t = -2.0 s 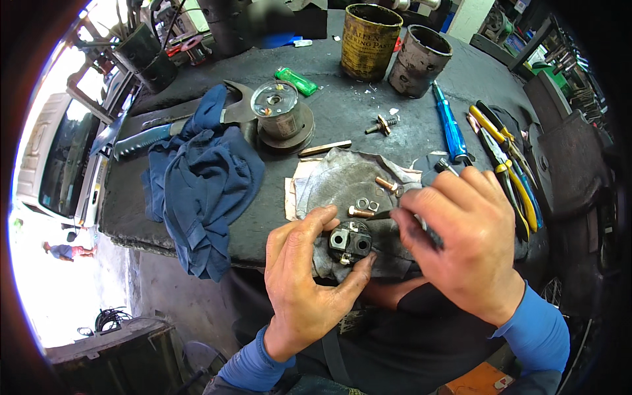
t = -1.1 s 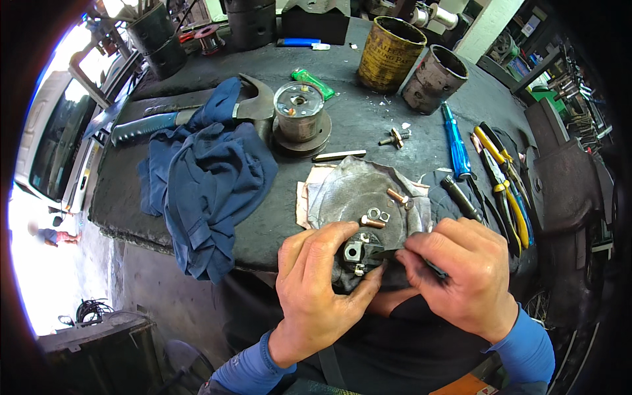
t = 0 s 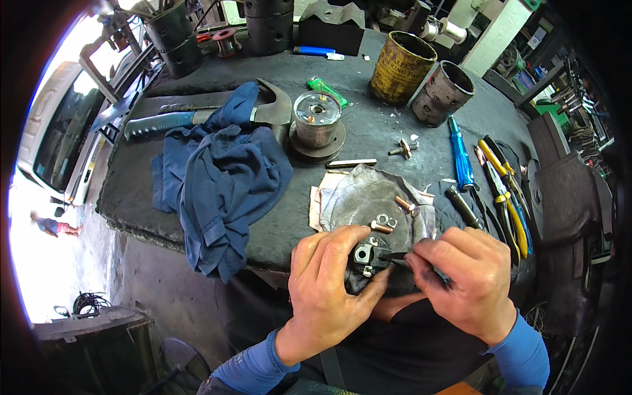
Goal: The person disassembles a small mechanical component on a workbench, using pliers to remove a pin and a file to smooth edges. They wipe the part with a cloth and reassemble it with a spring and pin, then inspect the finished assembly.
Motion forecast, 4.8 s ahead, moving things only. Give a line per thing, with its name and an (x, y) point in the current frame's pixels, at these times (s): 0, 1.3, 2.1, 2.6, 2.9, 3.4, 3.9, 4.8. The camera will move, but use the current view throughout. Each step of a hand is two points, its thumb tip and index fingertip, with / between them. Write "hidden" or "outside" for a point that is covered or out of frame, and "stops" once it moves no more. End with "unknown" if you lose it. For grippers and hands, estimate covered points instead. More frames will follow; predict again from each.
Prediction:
thin dark needle file: (407, 258) (423, 257) (433, 261) (400, 251) stops
left hand: (377, 271)/(365, 231) (377, 271)/(371, 240) stops
right hand: (419, 252)/(430, 249) (411, 268)/(422, 254) (418, 256)/(432, 254) (416, 261)/(411, 248) (419, 260)/(407, 245) (416, 259)/(407, 248) (418, 256)/(409, 245) (416, 264)/(405, 251)

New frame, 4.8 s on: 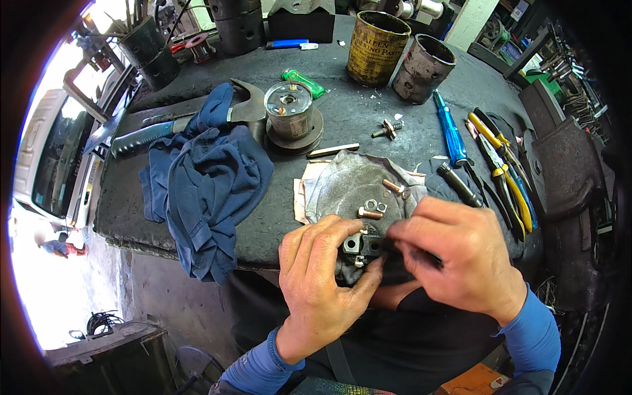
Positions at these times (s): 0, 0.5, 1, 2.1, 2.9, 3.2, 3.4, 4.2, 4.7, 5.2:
black round solenoid cap: (362, 246) (358, 249) (367, 231) stops
thin dark needle file: (394, 241) (398, 235) (420, 253) stops
metal pin with copper contact plate: (387, 129) (387, 129) (387, 129) (387, 129) (380, 132) (381, 132) (384, 134) (358, 151) (342, 174) (340, 175)
small coil spring: (396, 126) (396, 126) (396, 126) (396, 126) (394, 129) (397, 130) (400, 133) (373, 150) (391, 145) (381, 164)
left hand: (368, 261)/(356, 224) (371, 260)/(350, 222) (368, 250)/(363, 178) (183, 164)/(180, 157) (181, 171)/(168, 159) (341, 258)/(314, 189) (368, 262)/(358, 185) (355, 157)/(355, 156) (336, 178)/(338, 165) (336, 184)/(337, 162)
right hand: (411, 250)/(398, 237) (421, 230)/(410, 216) (475, 172)/(480, 164) (334, 335)/(330, 323) (399, 140)/(386, 118) (394, 146)/(387, 121) (391, 148)/(390, 123) (376, 172)/(365, 140) (396, 162)/(383, 134) (388, 184)/(380, 153)

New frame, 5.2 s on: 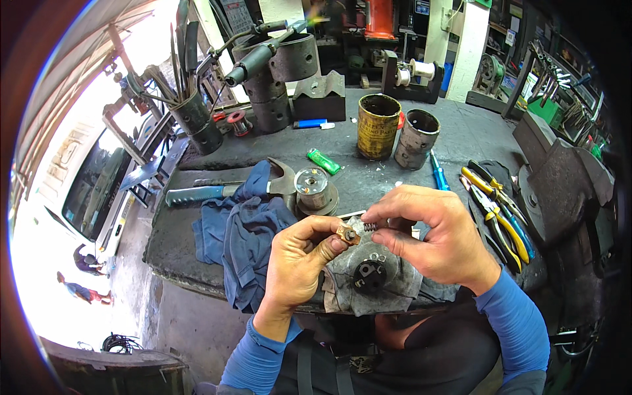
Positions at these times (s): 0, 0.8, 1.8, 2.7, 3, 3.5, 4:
metal pin with copper contact plate: (348, 235) (354, 234) (375, 227) (386, 201) (385, 203) (379, 209) (379, 209)
small coil spring: (369, 227) (366, 233) hidden (394, 193) (393, 197) (382, 204) (382, 204)
left hand: (344, 242)/(346, 226) (347, 242)/(350, 230) (366, 238)/(360, 214) (261, 228)/(261, 220) (270, 225)/(264, 220) (255, 214)/(252, 226) (264, 211)/(263, 215)
right hand: (378, 240)/(369, 219) (375, 245)/(365, 227) (391, 226)/(388, 216) (397, 202)/(394, 187) (401, 195)/(401, 189) (407, 186)/(418, 187) (402, 195)/(426, 205)

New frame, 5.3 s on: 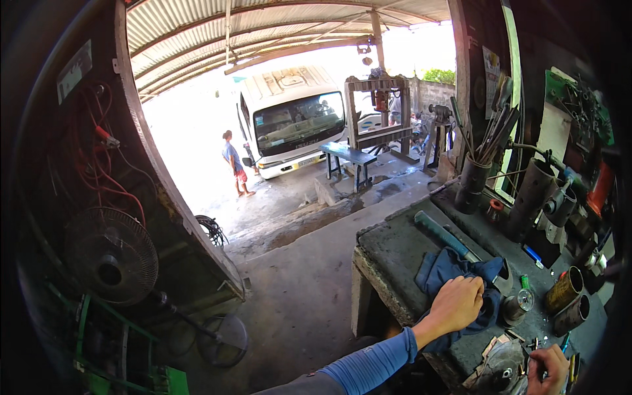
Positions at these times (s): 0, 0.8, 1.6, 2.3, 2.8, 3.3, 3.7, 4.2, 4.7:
right hand: (535, 362)/(534, 354) (511, 375)/(511, 366) (527, 369)/(529, 360) (521, 371)/(522, 364) (515, 372)/(517, 364) (511, 374)/(514, 367) stops

